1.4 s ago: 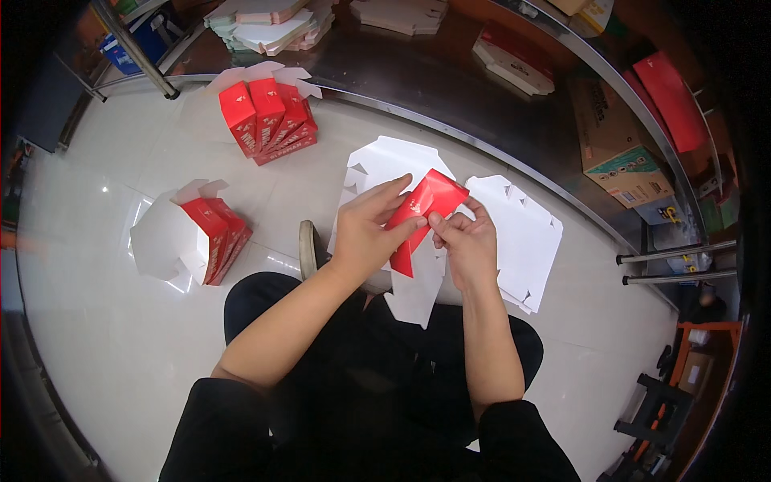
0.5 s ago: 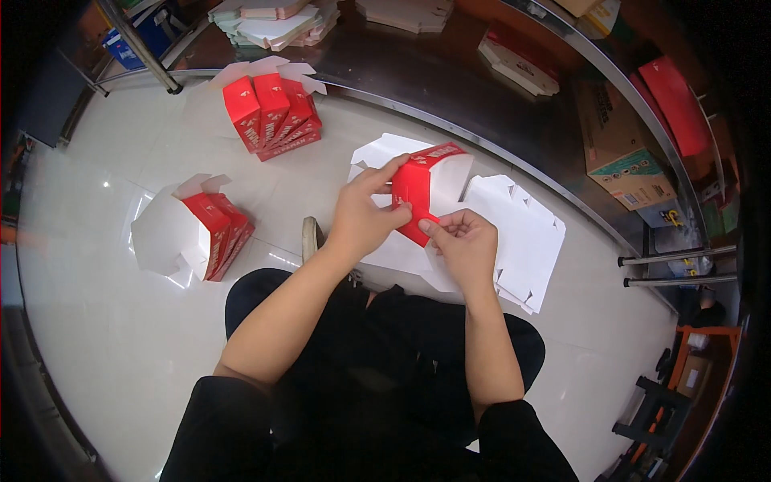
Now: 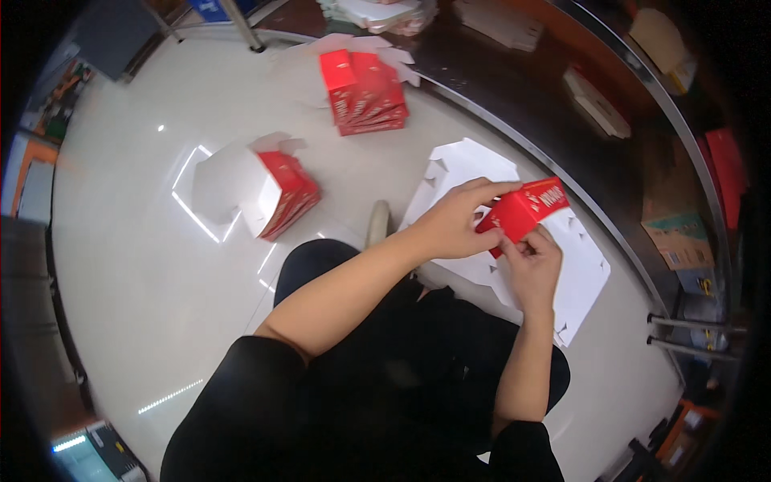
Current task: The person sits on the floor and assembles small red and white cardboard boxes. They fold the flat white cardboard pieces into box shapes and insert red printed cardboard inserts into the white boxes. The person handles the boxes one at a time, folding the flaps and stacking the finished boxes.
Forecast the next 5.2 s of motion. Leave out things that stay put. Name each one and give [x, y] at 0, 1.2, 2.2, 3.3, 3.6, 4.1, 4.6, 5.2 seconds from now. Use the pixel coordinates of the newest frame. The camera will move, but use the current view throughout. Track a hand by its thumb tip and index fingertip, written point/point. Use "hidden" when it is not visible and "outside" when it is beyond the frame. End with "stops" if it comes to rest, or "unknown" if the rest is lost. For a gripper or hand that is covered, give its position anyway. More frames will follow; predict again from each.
red and white cardboard box: [516, 221] [237, 184] [246, 185] stops
red and white cardboard box: [464, 181] [464, 181] [471, 217] [546, 214] [606, 183] [591, 160] [568, 153] [579, 159]
left hand: [501, 233]/[512, 178] [249, 212]/[246, 214] [223, 200]/[226, 198] [345, 173]/[345, 149] [454, 143]/[482, 158] [475, 171]/[486, 175] [458, 159]/[472, 164] [479, 156]/[486, 171]
right hand: [498, 240]/[505, 234] [488, 231]/[501, 211] [502, 251]/[515, 243] [583, 243]/[585, 233] [587, 242]/[594, 233] [571, 243]/[578, 242] [569, 245]/[579, 241] [565, 250]/[579, 247]

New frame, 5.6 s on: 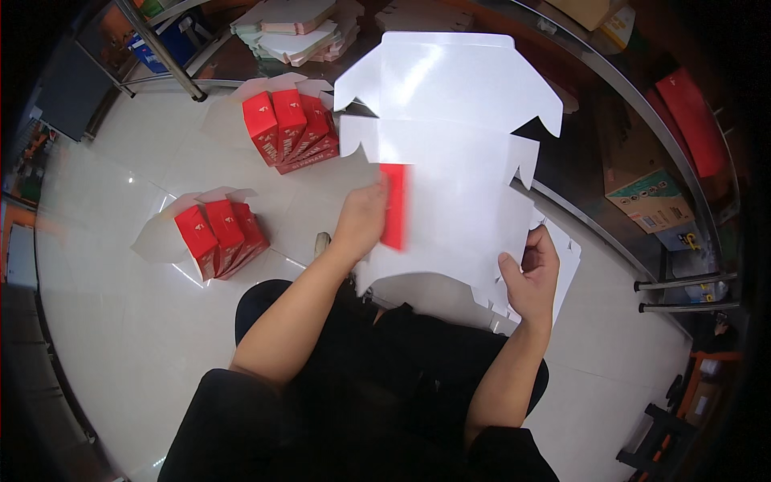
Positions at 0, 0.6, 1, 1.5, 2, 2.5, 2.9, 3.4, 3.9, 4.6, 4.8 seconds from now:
red and white cardboard box: [448, 169] [470, 187] [463, 187] [459, 191] [470, 251] [476, 228] [476, 228] [450, 238] [466, 242] [453, 254] [464, 239]
left hand: [392, 179]/[396, 205] [405, 192]/[402, 225] [403, 193]/[406, 226] [413, 192]/[410, 213] [455, 287]/[432, 261] [452, 262]/[428, 225] [442, 227]/[448, 204] [445, 239]/[442, 202] [453, 259]/[455, 216] [441, 238]/[443, 229] [448, 263]/[445, 216]
right hand: [505, 257]/[520, 252] [520, 229]/[502, 224] [508, 225]/[498, 244] [508, 222]/[501, 237] [504, 230]/[520, 218] [460, 239]/[470, 230] [451, 249]/[462, 238] [468, 231]/[472, 230] [501, 221]/[499, 224] [479, 230]/[482, 234] [499, 223]/[500, 226]

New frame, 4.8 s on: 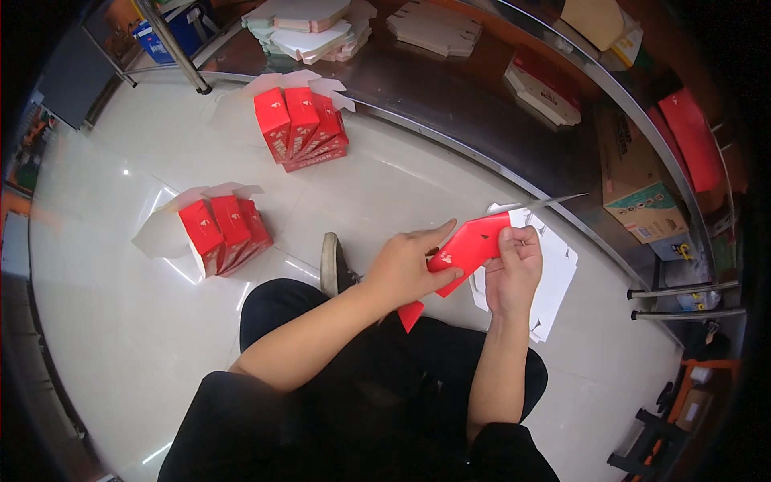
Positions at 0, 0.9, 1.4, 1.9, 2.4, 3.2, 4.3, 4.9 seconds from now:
red and white cardboard box: [472, 243] [464, 229] [457, 230] [494, 227] [433, 166] [465, 182] [470, 194] [436, 210]
left hand: [456, 267]/[454, 221] [440, 248]/[434, 192] [442, 243]/[429, 187] [445, 253]/[449, 199] [411, 201]/[403, 173] [434, 231]/[419, 177] [445, 239]/[421, 179] [420, 206]/[380, 151]
right hand: [507, 230]/[507, 232] [477, 238]/[489, 234] [461, 241]/[473, 226] [443, 256]/[464, 229] [461, 249]/[473, 240] [463, 237]/[469, 239] [458, 237]/[468, 223] [455, 276]/[466, 237]

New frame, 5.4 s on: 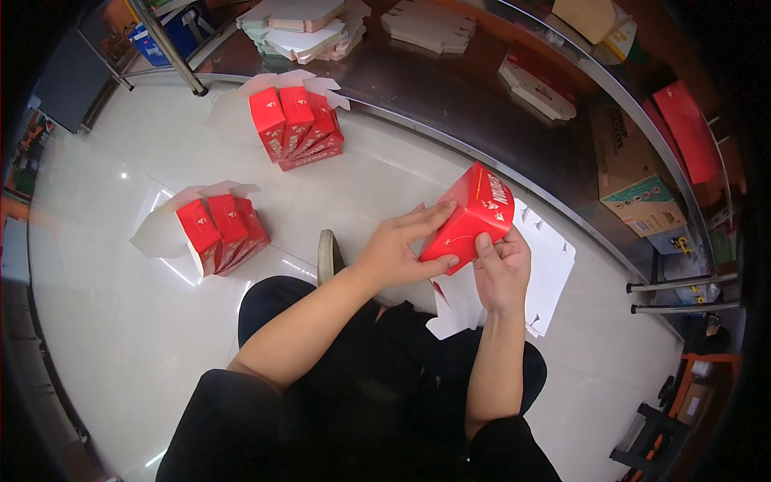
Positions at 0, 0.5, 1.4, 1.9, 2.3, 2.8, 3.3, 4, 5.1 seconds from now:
red and white cardboard box: [470, 229] [463, 243] [458, 230] [447, 243] [441, 238] [441, 228] [444, 210] [445, 219] [315, 238]
left hand: [448, 262]/[454, 202] [444, 239]/[450, 194] [445, 252]/[442, 204] [434, 246]/[432, 209] [430, 240]/[427, 206] [418, 228]/[410, 173] [418, 219]/[407, 167] [429, 237]/[441, 188] [257, 253]/[254, 223]
right hand: [484, 234]/[479, 209] [466, 233]/[490, 212] [477, 226]/[501, 212] [481, 223]/[499, 220] [453, 226]/[486, 218] [444, 255]/[453, 229] [449, 241]/[455, 243] [445, 236]/[456, 230] [382, 292]/[372, 278]

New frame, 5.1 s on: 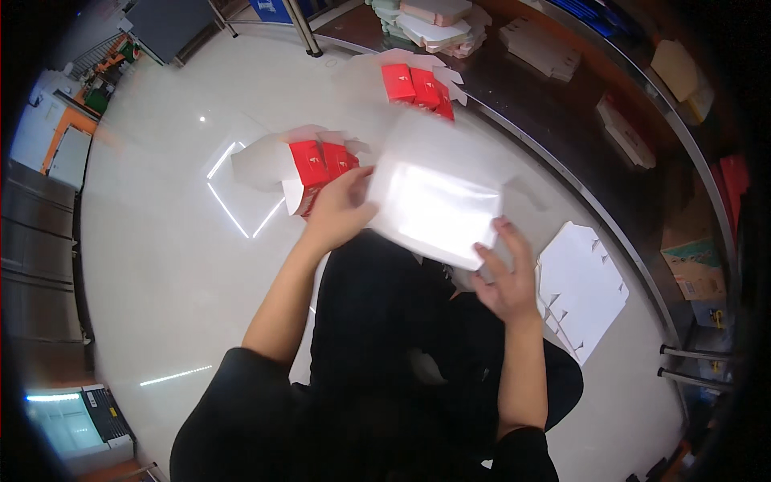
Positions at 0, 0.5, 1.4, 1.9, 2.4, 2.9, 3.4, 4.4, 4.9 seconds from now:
red and white cardboard box: [440, 199] [230, 193] [283, 170] stops
flat white and red box blanks: [581, 289] [581, 289] [581, 289] [581, 289] [604, 299] [607, 299] [603, 298] [528, 206] [517, 211]
left hand: [373, 200]/[375, 173] [256, 208]/[253, 202] [264, 205]/[265, 200] [324, 185]/[325, 168] [435, 233]/[432, 209] [437, 234]/[428, 211] [441, 235]/[432, 212] [462, 164]/[450, 148] [455, 170]/[442, 157]
right hand: [478, 267]/[479, 247] [528, 260]/[549, 239] [598, 278]/[611, 269] [583, 315]/[592, 326] [585, 319]/[598, 338] [585, 319]/[602, 338] [599, 316]/[609, 319] [545, 258]/[556, 250] [535, 261]/[544, 251]

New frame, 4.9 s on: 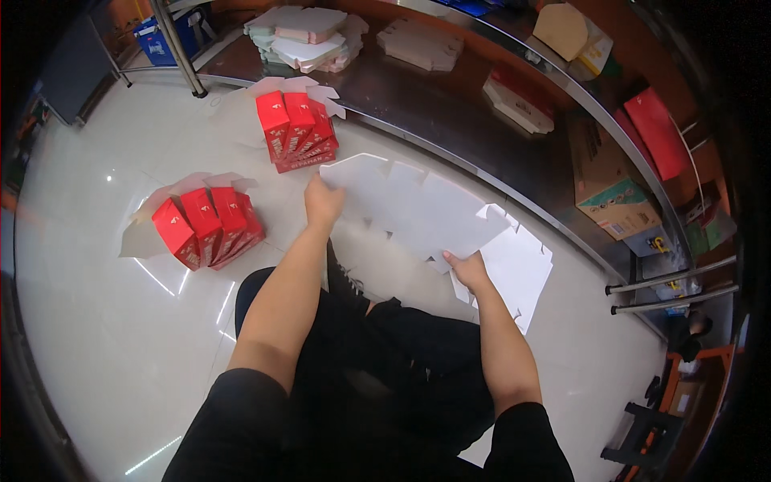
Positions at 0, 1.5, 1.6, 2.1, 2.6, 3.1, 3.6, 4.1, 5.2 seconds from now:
flat white and red box blanks: [410, 211] [437, 189] [434, 194] [452, 230] [440, 227] [436, 221] [447, 223] [446, 229] [449, 209]
left hand: [342, 185]/[329, 176] [358, 187]/[357, 166] [366, 193]/[363, 172] [416, 263]/[423, 234] [410, 232]/[410, 208] [390, 213]/[391, 199] [401, 225]/[400, 204] [401, 232]/[405, 206] [396, 209]/[396, 195]
right hand: [446, 252]/[453, 240] [489, 246]/[492, 225] [486, 246]/[489, 226] [486, 237]/[490, 215] [496, 220]/[477, 224] [503, 219]/[497, 225] [531, 221]/[512, 222] [541, 224]/[513, 222] [527, 251]/[488, 230]

